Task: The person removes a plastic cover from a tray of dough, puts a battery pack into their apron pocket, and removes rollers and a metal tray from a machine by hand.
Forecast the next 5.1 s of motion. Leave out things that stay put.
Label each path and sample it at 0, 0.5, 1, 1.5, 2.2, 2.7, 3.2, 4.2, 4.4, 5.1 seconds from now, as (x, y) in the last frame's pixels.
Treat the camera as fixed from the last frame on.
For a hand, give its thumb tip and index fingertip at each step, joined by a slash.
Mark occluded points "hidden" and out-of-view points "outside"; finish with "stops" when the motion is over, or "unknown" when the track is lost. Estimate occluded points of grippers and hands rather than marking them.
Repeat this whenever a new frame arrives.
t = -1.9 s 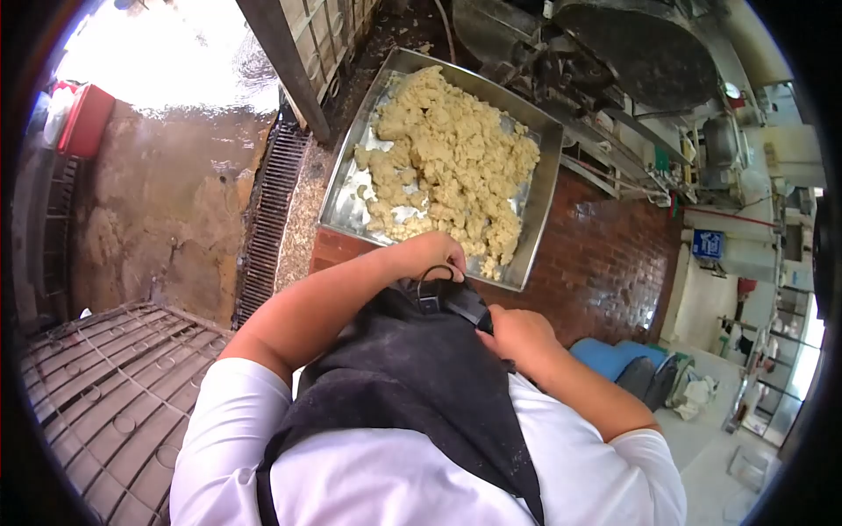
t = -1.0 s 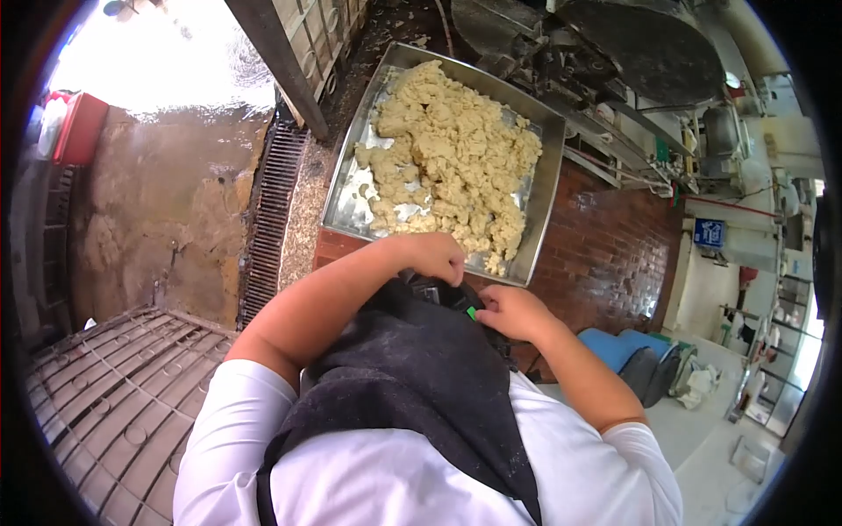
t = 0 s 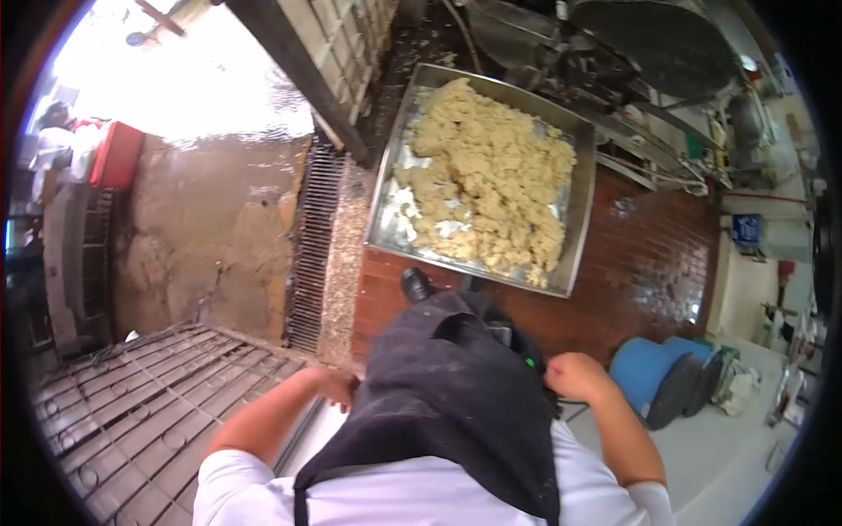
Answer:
left hand: (350, 411)/(356, 407) (413, 453)/(415, 446) (547, 394)/(540, 386) (639, 327)/(629, 327) (689, 259)/(679, 262) (716, 244)/(708, 249) (713, 230)/(706, 238) (646, 240)/(645, 251) (648, 219)/(644, 228) (678, 97)/(674, 102)
right hand: (550, 378)/(553, 378) (559, 349)/(549, 356) (612, 367)/(602, 370) (635, 346)/(623, 344) (699, 289)/(691, 289) (725, 296)/(718, 295) (726, 302)/(720, 302) (707, 258)/(702, 256) (710, 239)/(705, 239) (716, 141)/(715, 132)

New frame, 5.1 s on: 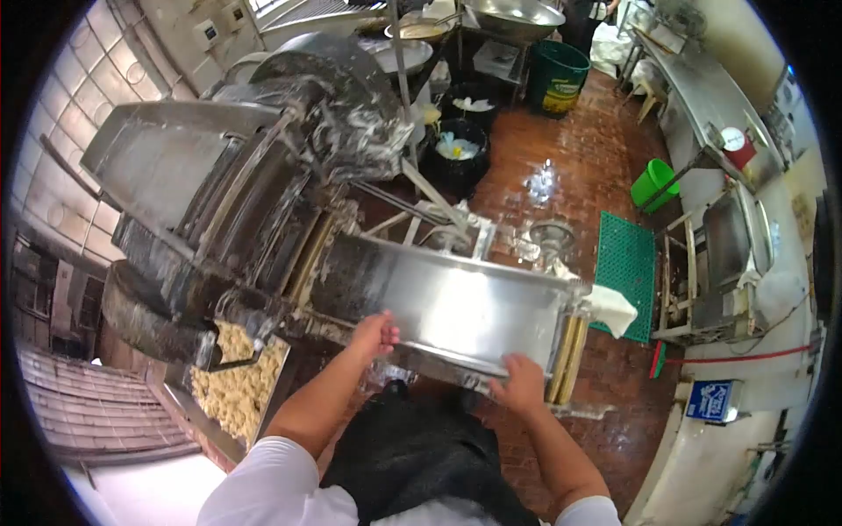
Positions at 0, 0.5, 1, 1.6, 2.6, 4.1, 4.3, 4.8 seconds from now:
brass twin-roller cutter assembly with gears: (311, 256) (311, 256) (311, 256) (311, 256) (311, 256) (322, 263) (317, 260) (327, 267)
left hand: (387, 314)/(391, 319) (363, 211)/(369, 218) (366, 207)/(368, 215) (369, 211)/(367, 214) (364, 217)/(370, 220) (309, 408)/(314, 410) (312, 414)/(318, 416) (324, 435)/(329, 437)
right hand: (495, 379)/(507, 358) (501, 374)/(501, 363) (498, 374)/(502, 361) (499, 375)/(502, 361) (500, 372)/(501, 359) (344, 224)/(320, 238) (342, 221)/(317, 230) (355, 227)/(330, 229)

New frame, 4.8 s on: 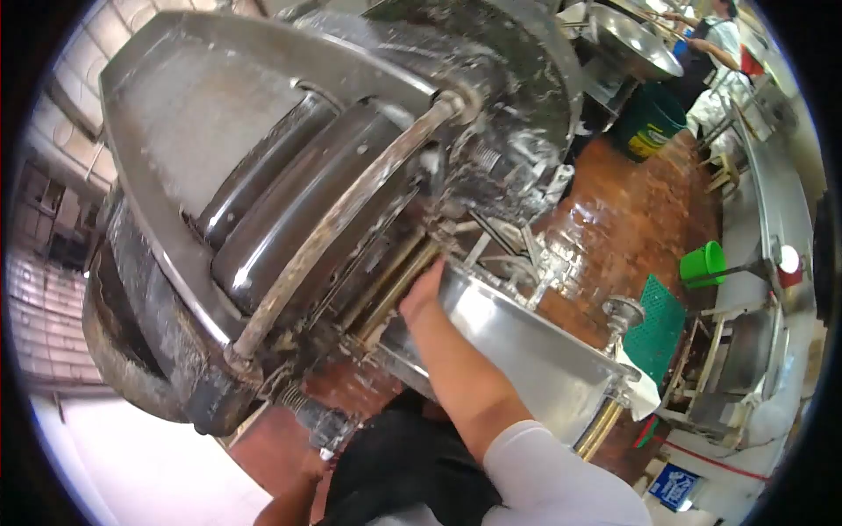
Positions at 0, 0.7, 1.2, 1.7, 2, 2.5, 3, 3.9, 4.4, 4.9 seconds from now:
brass twin-roller cutter assembly with gears: (391, 287) (507, 360) (502, 365) (503, 363) (504, 364) (503, 363) stops
left hand: (332, 451)/(336, 452) (430, 404)/(427, 394) (458, 390)/(468, 355) (509, 318)/(509, 325) (482, 362)/(480, 351) (464, 392)/(468, 375) (458, 371)/(461, 364) (459, 381)/(463, 374) (494, 342)/(487, 337) (456, 381)/(457, 367)
right hand: (441, 251)/(406, 240) (554, 326)/(527, 319) (544, 326)/(515, 323) (544, 326)/(516, 322) (544, 326)/(513, 326) (512, 412)/(517, 401) (488, 416)/(490, 412) (501, 394)/(506, 389) (520, 373)/(523, 374) (506, 398)/(514, 389)

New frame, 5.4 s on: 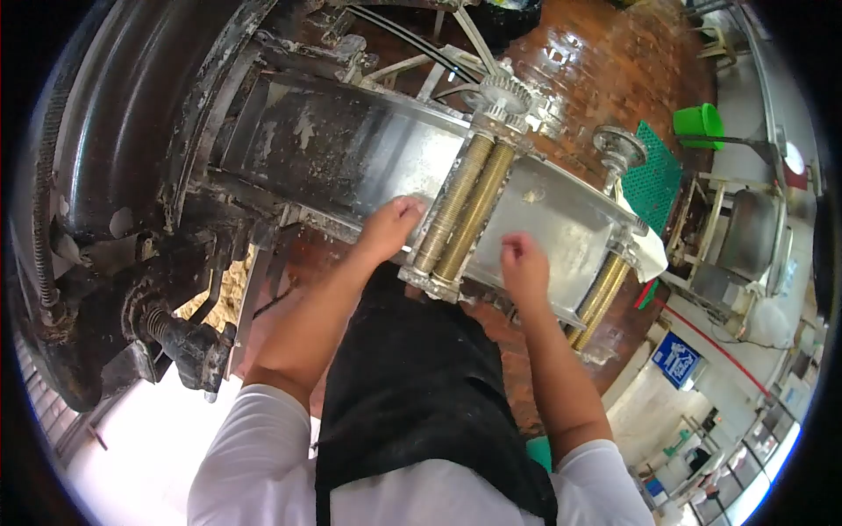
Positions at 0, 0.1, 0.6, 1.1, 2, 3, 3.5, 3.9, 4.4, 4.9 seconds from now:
brass twin-roller cutter assembly with gears: (464, 208) (464, 208) (467, 208) (458, 210) (438, 197) (440, 201) stops
small bunch of noodle strands: hidden hidden hidden hidden (410, 276) (409, 277) (458, 255) (509, 201) stops
left hand: (423, 208)/(420, 209) (437, 194)/(441, 197) (469, 170)/(455, 176) (470, 151)/(503, 177) (472, 142)/(478, 163) (482, 154)/(476, 159) (482, 154)/(478, 158) (482, 154)/(479, 159) (478, 154)/(454, 145) (478, 154)/(455, 146)
right hand: (502, 246)/(505, 242) (514, 223)/(515, 223) (511, 175)/(484, 178) (490, 167)/(481, 181) (487, 148)/(493, 149) (417, 283)/(421, 279) (477, 256)/(474, 246) (416, 282)/(425, 259) (414, 278)/(416, 277) (495, 242)/(494, 232)

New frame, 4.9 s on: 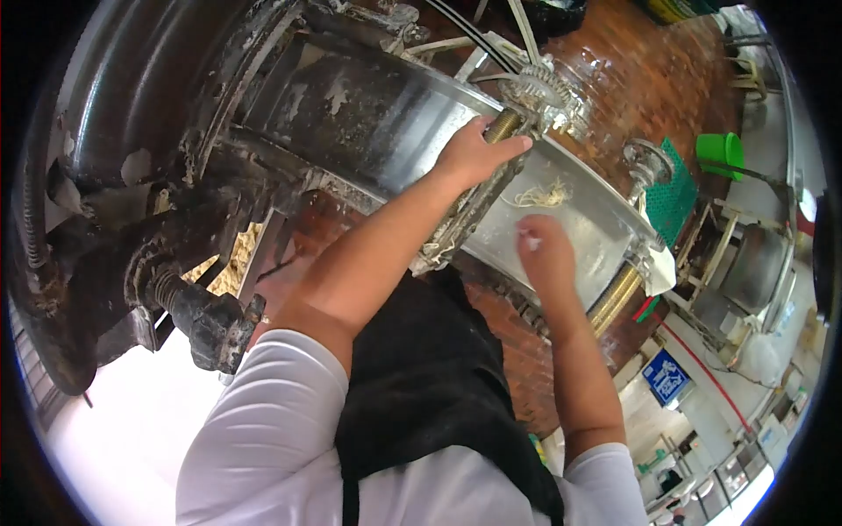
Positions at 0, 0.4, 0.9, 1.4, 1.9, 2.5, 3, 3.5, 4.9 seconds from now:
brass twin-roller cutter assembly with gears: (479, 192) (478, 192) (480, 189) (479, 193) (471, 189) (462, 178) (468, 174) (467, 166) (449, 175)
left hand: (523, 145)/(497, 133) (526, 146)/(497, 132) (523, 146)/(496, 134) (525, 147)/(497, 133) (516, 136)/(489, 125) (465, 127)/(478, 134) (476, 135)/(449, 113) (426, 229)/(416, 168) (453, 128)/(452, 134)
right hand: (526, 236)/(526, 226) (475, 250)/(475, 244) (435, 256)/(439, 249) (521, 236)/(522, 222) (423, 271)/(427, 272) (412, 252)/(421, 249) (411, 234)/(417, 235) (431, 259)/(439, 237) (468, 173)/(504, 163)

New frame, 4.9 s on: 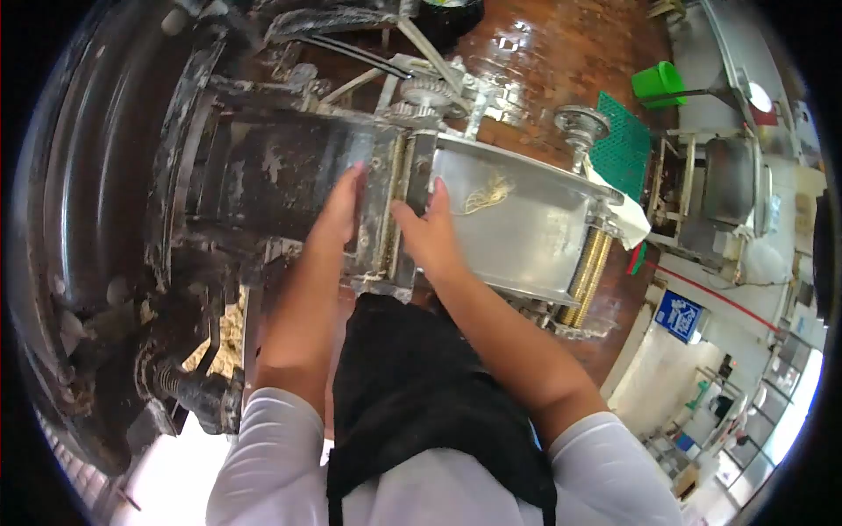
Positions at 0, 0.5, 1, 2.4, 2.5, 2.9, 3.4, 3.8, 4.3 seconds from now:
brass twin-roller cutter assembly with gears: (392, 206) (432, 207) (466, 223) (621, 290) (622, 290) (609, 298) stops
long stainless steel tray: (401, 201) (401, 201) (401, 201) (401, 201) (401, 201) (401, 201) (408, 191) (493, 173) (549, 177)
left hand: (373, 166)/(379, 169) (416, 157)/(438, 170) (474, 168)/(482, 176) (360, 376)/(350, 376) (362, 381)/(353, 384) (382, 307)/(365, 316) (356, 245)/(354, 241) (388, 269)/(402, 257) (456, 226)/(488, 210)
right hand: (397, 203)/(432, 181) (422, 191)/(455, 186) (501, 193)/(476, 191) (645, 260)/(629, 262) (645, 260)/(628, 262) (642, 263)/(634, 264) (570, 185)/(585, 179) (771, 239)/(799, 234) unknown

